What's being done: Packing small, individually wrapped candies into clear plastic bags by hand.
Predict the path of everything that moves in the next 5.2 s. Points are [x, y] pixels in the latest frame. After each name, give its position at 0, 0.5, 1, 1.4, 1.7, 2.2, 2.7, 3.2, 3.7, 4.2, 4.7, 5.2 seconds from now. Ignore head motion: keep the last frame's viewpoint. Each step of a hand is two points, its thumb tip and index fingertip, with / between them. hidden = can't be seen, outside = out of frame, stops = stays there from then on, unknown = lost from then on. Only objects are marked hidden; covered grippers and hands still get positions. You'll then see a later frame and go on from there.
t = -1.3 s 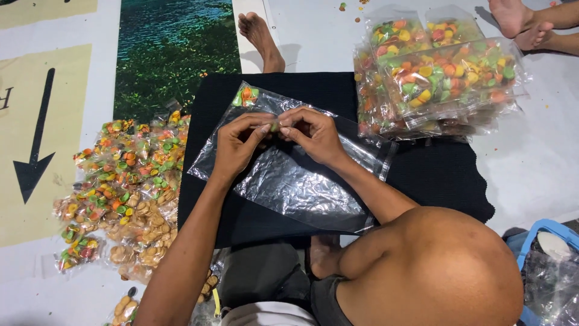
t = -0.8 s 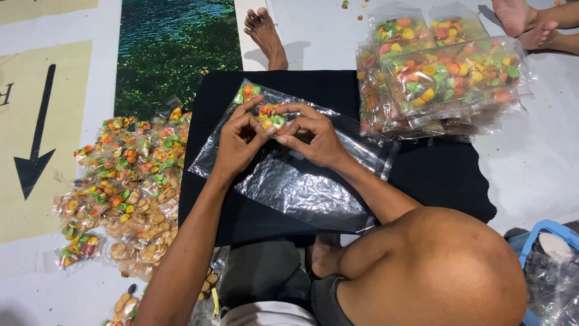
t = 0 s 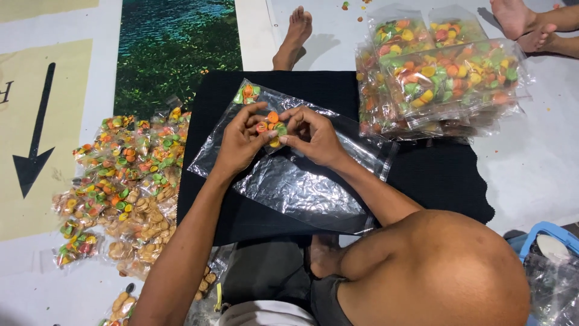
small packet of colorful candies: [271, 129] [277, 134] [282, 129] [278, 120] [287, 124] [295, 118] [304, 113] [306, 116] [342, 162] [311, 157] [299, 155] [270, 140]
large clear plastic bag: [291, 159] [291, 159] [291, 159] [291, 159] [291, 159] [272, 158] [254, 151] [257, 150] [263, 148] [258, 154] [258, 153] [254, 151]
left hand: [276, 133]/[265, 104] [278, 134]/[270, 108] [278, 136]/[280, 125] [273, 125]/[274, 114] [284, 133]/[285, 116] [245, 161]/[232, 134] [305, 196]/[291, 179] [299, 180]/[296, 183] [293, 171]/[293, 177] [312, 178]/[312, 180] [316, 222]/[317, 185] [310, 223]/[330, 198]
right hand: [279, 139]/[287, 129] [280, 145]/[278, 121] [279, 143]/[282, 116] [286, 128]/[285, 109] [289, 120]/[283, 106] [294, 128]/[289, 100] [300, 119]/[296, 96] [304, 120]/[298, 99] [344, 166]/[344, 145] [318, 171]/[311, 152] [322, 181]/[304, 164] [293, 179]/[274, 149]

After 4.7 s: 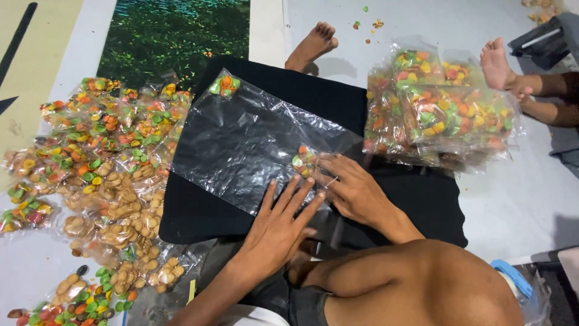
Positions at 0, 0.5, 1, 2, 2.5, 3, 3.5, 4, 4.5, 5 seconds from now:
small packet of colorful candies: [306, 161] [283, 139] [279, 131] [250, 98] [263, 105] [274, 105] stops
large clear plastic bag: [264, 150] [262, 147] [263, 150] [270, 152] [277, 164] [291, 163] [291, 161] [293, 164] [283, 168] [282, 164]
left hand: [311, 231]/[321, 194] [304, 230]/[331, 208] [310, 232]/[334, 210] [341, 221]/[366, 204] [305, 188]/[305, 164] [263, 139]/[245, 104] [265, 137]/[248, 104] [270, 142]/[249, 103] [285, 148]/[279, 107] [281, 142]/[271, 101]
right hand: [322, 191]/[311, 170] [298, 184]/[283, 150] [290, 182]/[278, 151] [260, 135]/[249, 109] [267, 151]/[258, 119] [278, 149]/[268, 120] [291, 160]/[281, 124] [392, 206]/[391, 190] [338, 190]/[333, 156] [318, 175]/[312, 141]

